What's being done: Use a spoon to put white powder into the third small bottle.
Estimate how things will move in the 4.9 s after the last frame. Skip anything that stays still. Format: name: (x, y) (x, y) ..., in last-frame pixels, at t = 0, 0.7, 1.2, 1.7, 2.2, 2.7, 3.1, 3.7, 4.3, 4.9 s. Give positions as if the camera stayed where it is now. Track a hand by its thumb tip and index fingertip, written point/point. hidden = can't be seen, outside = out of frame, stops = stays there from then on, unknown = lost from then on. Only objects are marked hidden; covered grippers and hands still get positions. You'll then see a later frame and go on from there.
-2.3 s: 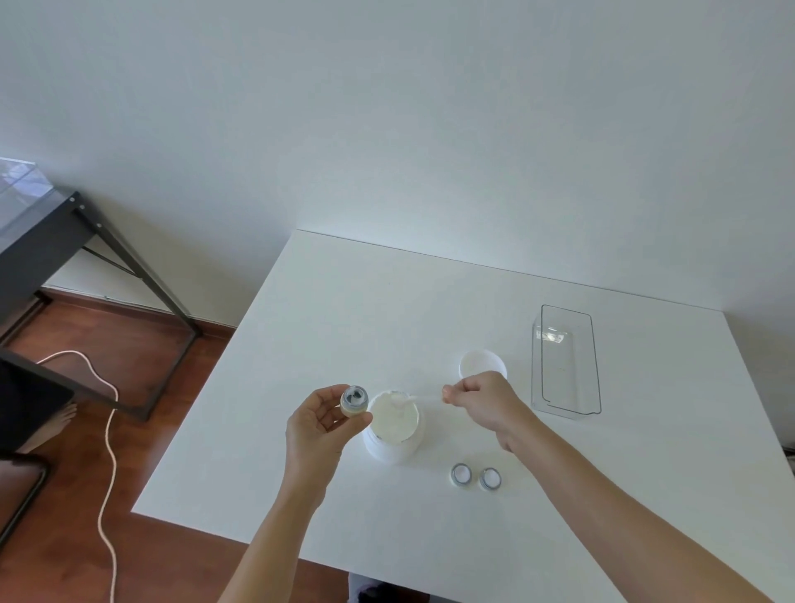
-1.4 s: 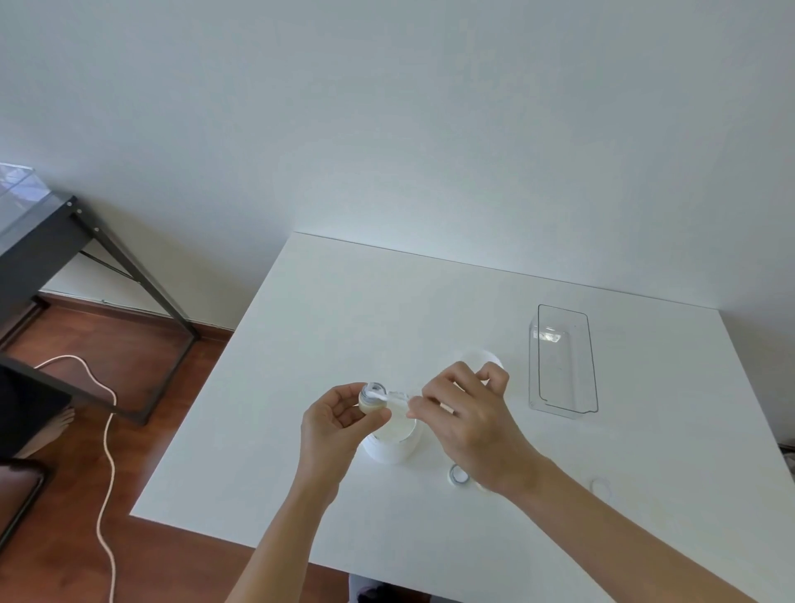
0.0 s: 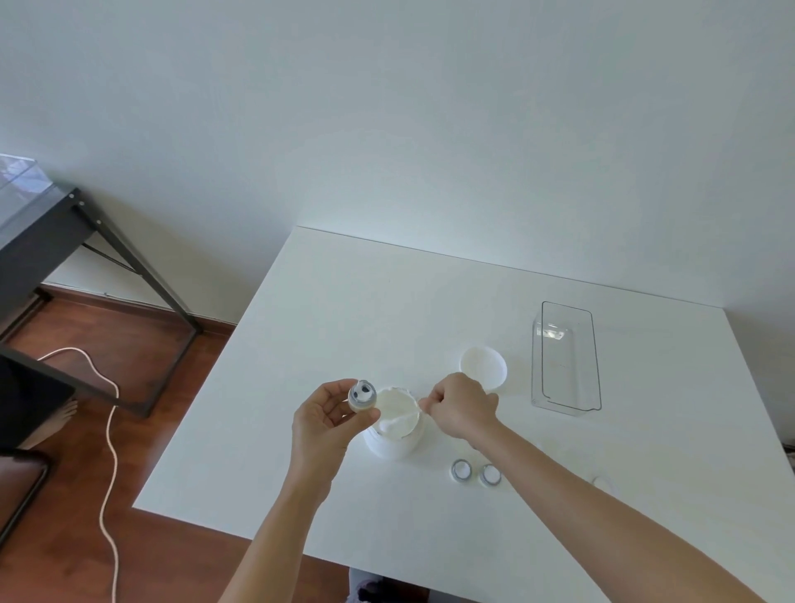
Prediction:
small clear plastic spoon: (407, 415) (408, 374) (404, 395) (417, 391) (416, 400) (414, 408) (410, 374) (403, 391) (417, 393) (404, 413)
small glass bottle: (361, 397) (378, 396) (375, 392) (362, 396) (355, 398) (354, 395) (368, 394) (375, 390) (362, 394) (348, 400)
left hand: (375, 415)/(361, 389) (390, 415)/(377, 388) (389, 412)/(376, 385) (376, 417)/(361, 389) (368, 419)/(354, 392) (366, 414)/(352, 387) (381, 414)/(368, 387) (389, 410)/(377, 384) (375, 414)/(361, 386) (360, 420)/(346, 392)
right hand: (426, 396)/(436, 410) (433, 363)/(439, 380) (450, 391)/(432, 401) (443, 385)/(448, 397) (421, 399)/(416, 411) (433, 397)/(444, 408) (437, 367)/(442, 383) (446, 380)/(433, 396) (441, 389)/(447, 399) (420, 396)/(423, 411)

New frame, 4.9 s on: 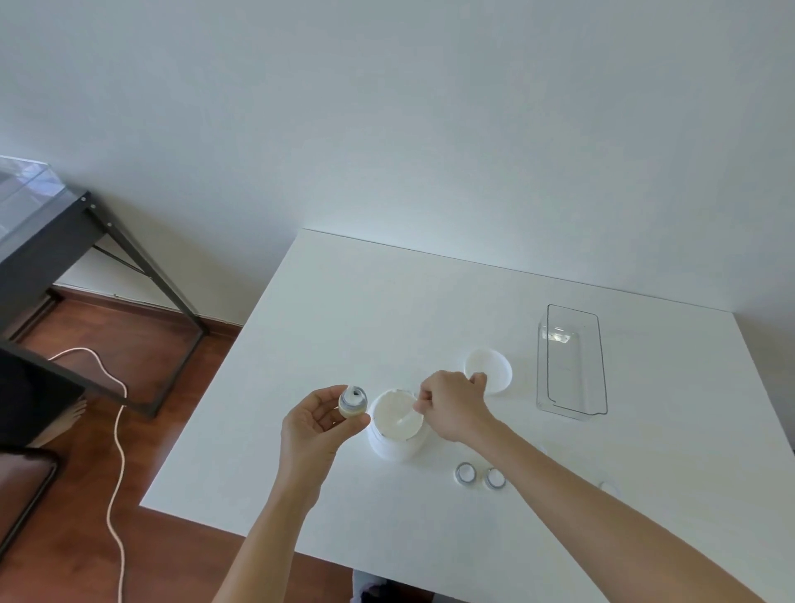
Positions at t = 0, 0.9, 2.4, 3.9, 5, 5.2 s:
small clear plastic spoon: (409, 415) (406, 384) (409, 419) (435, 388) (423, 416) (421, 427)
small glass bottle: (353, 402) (379, 396) (366, 395) (386, 388) (371, 398) (367, 400)
left hand: (364, 422)/(351, 394) (390, 418)/(379, 390) (378, 418)/(368, 386) (397, 411)/(385, 382) (382, 422)/(369, 392) (378, 423)/(366, 394)
right hand: (425, 399)/(427, 413) (434, 378)/(437, 391) (420, 397)/(419, 407) (474, 376)/(467, 390) (439, 405)/(441, 414) (474, 434)/(447, 439)

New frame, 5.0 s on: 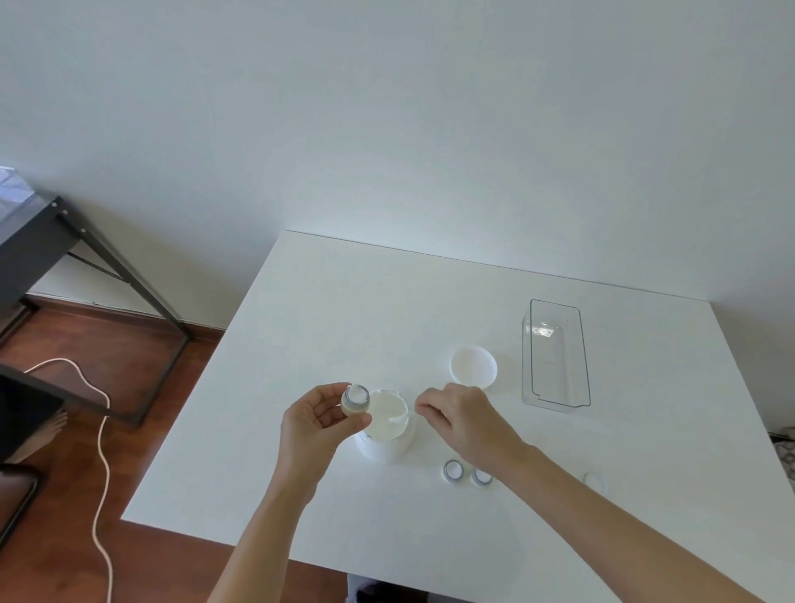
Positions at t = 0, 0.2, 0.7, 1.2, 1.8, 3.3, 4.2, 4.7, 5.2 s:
small clear plastic spoon: (407, 415) (406, 426) (430, 414) (423, 395) (425, 403) (412, 396) (420, 407) (416, 400) (415, 401)
small glass bottle: (355, 399) (351, 402) (356, 402) (380, 412) (388, 429) (378, 412) (381, 422) (381, 420) (374, 407)
left hand: (366, 423)/(353, 394) (362, 425)/(349, 396) (367, 426)/(355, 395) (384, 437)/(381, 401) (387, 450)/(394, 416) (385, 436)/(377, 404) (384, 443)/(393, 411) (383, 448)/(385, 409) (387, 431)/(373, 397)
right hand: (423, 404)/(426, 413) (459, 432)/(432, 437) (470, 405)/(455, 416) (457, 387)/(449, 393) (449, 390)/(444, 399) (445, 387)/(436, 393) (446, 382)/(436, 394) (445, 379)/(435, 390) (444, 389)/(431, 397)

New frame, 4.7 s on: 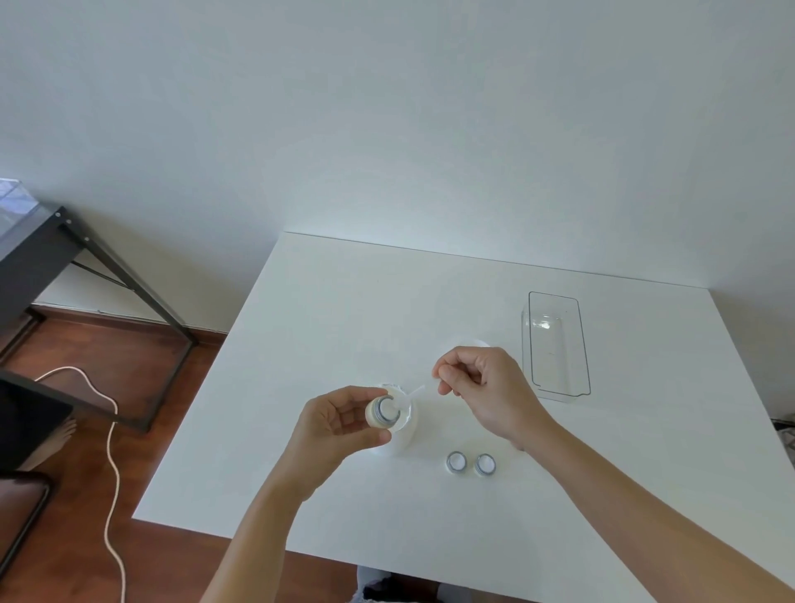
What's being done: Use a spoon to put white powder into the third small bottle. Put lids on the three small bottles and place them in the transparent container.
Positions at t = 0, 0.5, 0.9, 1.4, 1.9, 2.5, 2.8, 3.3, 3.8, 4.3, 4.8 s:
small clear plastic spoon: (416, 390) (415, 392) (411, 396) (427, 416) (403, 394) (404, 373) (412, 410) (432, 408) (482, 376) stops
small glass bottle: (383, 412) (376, 399) (359, 399) (354, 403) (363, 394) (359, 392) (346, 394) (342, 390) (346, 395) (390, 396) (479, 414)
left hand: (385, 439)/(386, 400) (389, 422)/(374, 389) (372, 421)/(356, 393) (366, 422)/(353, 395) (380, 412)/(358, 384) (376, 408)/(350, 388) (363, 409)/(340, 386) (358, 406)/(336, 383) (359, 413)/(344, 387) (396, 418)/(389, 389) (486, 436)/(483, 407)
right hand: (444, 369)/(434, 380) (443, 379)/(431, 387) (438, 388)/(430, 392) (471, 427)/(443, 418) (433, 385)/(425, 391) (430, 377)/(421, 384) (427, 414)/(416, 415) (456, 415)/(449, 409) (499, 383)/(496, 381) (505, 386)/(510, 396) (540, 467)/(554, 438)

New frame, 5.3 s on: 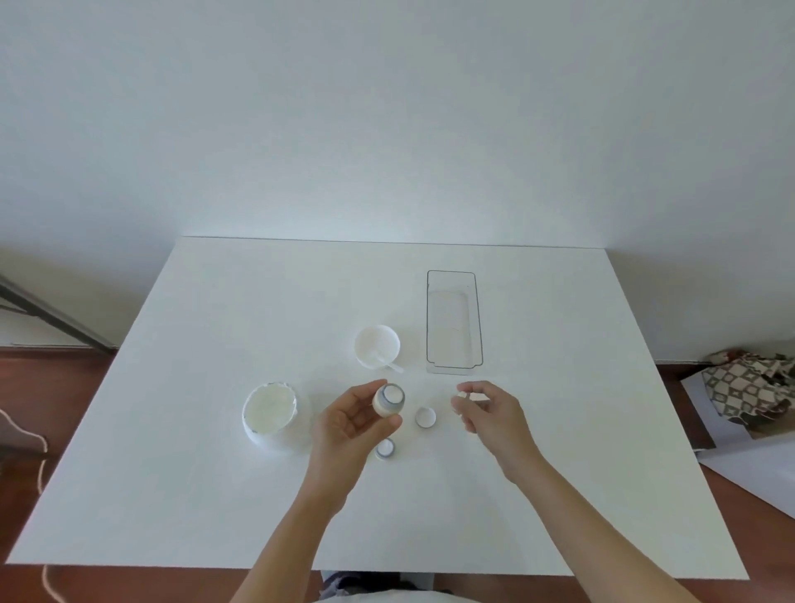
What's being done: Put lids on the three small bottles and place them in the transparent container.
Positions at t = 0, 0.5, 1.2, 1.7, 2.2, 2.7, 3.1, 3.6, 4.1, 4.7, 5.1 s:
small glass bottle: (389, 399) (397, 387) (373, 392) (374, 389) (377, 391) (379, 391) (384, 397) (431, 440) (426, 452) stops
small glass bottle: (385, 448) (385, 448) (385, 448) (385, 448) (385, 448) (385, 448) (385, 448) (385, 448) (360, 450) (362, 436) (374, 406)
small gold lid: (461, 399) (408, 379) (377, 385) (378, 383) (383, 387) (384, 387) (390, 392) (435, 436) (427, 449) stops
small gold lid: (426, 416) (426, 416) (426, 416) (426, 416) (426, 416) (426, 416) (426, 416) (426, 416) (426, 416) (418, 411) (405, 387)
left hand: (395, 421)/(389, 388) (409, 408)/(396, 381) (384, 409)/(381, 384) (382, 409)/(377, 380) (385, 410)/(380, 382) (387, 413)/(380, 384) (395, 418)/(390, 392) (366, 471)/(353, 413) (363, 467)/(358, 439) (366, 449)/(360, 426) (376, 424)/(360, 396)
right hand: (452, 399)/(456, 393) (407, 387)/(416, 374) (379, 394)/(370, 372) (365, 372)/(401, 392) (379, 366)/(408, 399) (377, 375)/(400, 393) (378, 391)/(395, 401) (427, 448)/(431, 434) (416, 441)/(434, 426) (414, 418)/(415, 408) (399, 388)/(415, 387)

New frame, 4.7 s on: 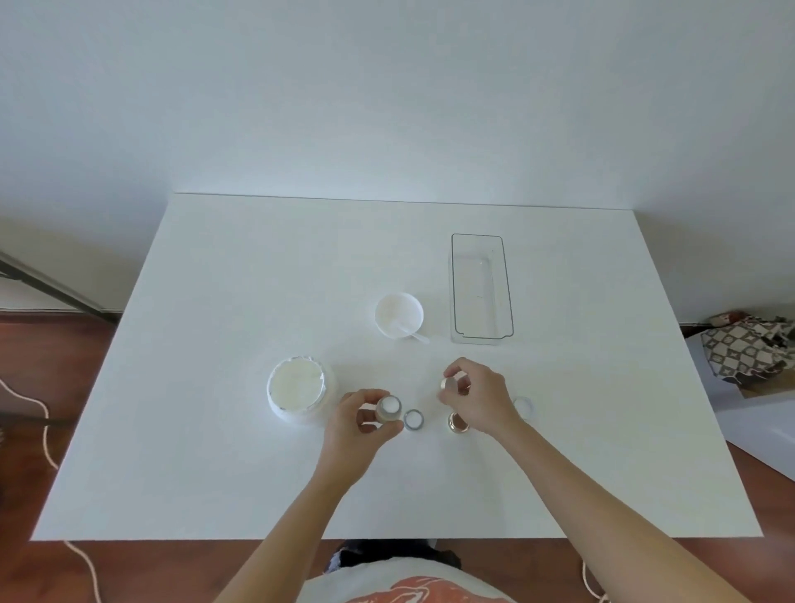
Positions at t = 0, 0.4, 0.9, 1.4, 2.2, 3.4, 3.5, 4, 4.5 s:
small glass bottle: (389, 408) (405, 386) (413, 388) (407, 393) (417, 391) (428, 386) (428, 384) (431, 384) (462, 389)
small gold lid: (448, 384) (451, 369) (422, 377) (417, 385) (428, 386) (437, 385) (437, 383) (438, 381) (465, 384)
left hand: (398, 424)/(391, 400) (415, 402)/(396, 373) (432, 398)/(418, 372) (425, 402)/(414, 374) (431, 404)/(420, 378) (439, 403)/(427, 376) (438, 400)/(426, 377) (442, 403)/(428, 371) (416, 446)/(405, 401)
right hand: (444, 391)/(445, 381) (443, 366)/(460, 365) (426, 388)/(416, 353) (402, 371)/(435, 374) (415, 361)/(452, 382) (425, 361)/(453, 383) (425, 365)/(443, 367) (427, 372)/(438, 380) (459, 388)/(462, 376)

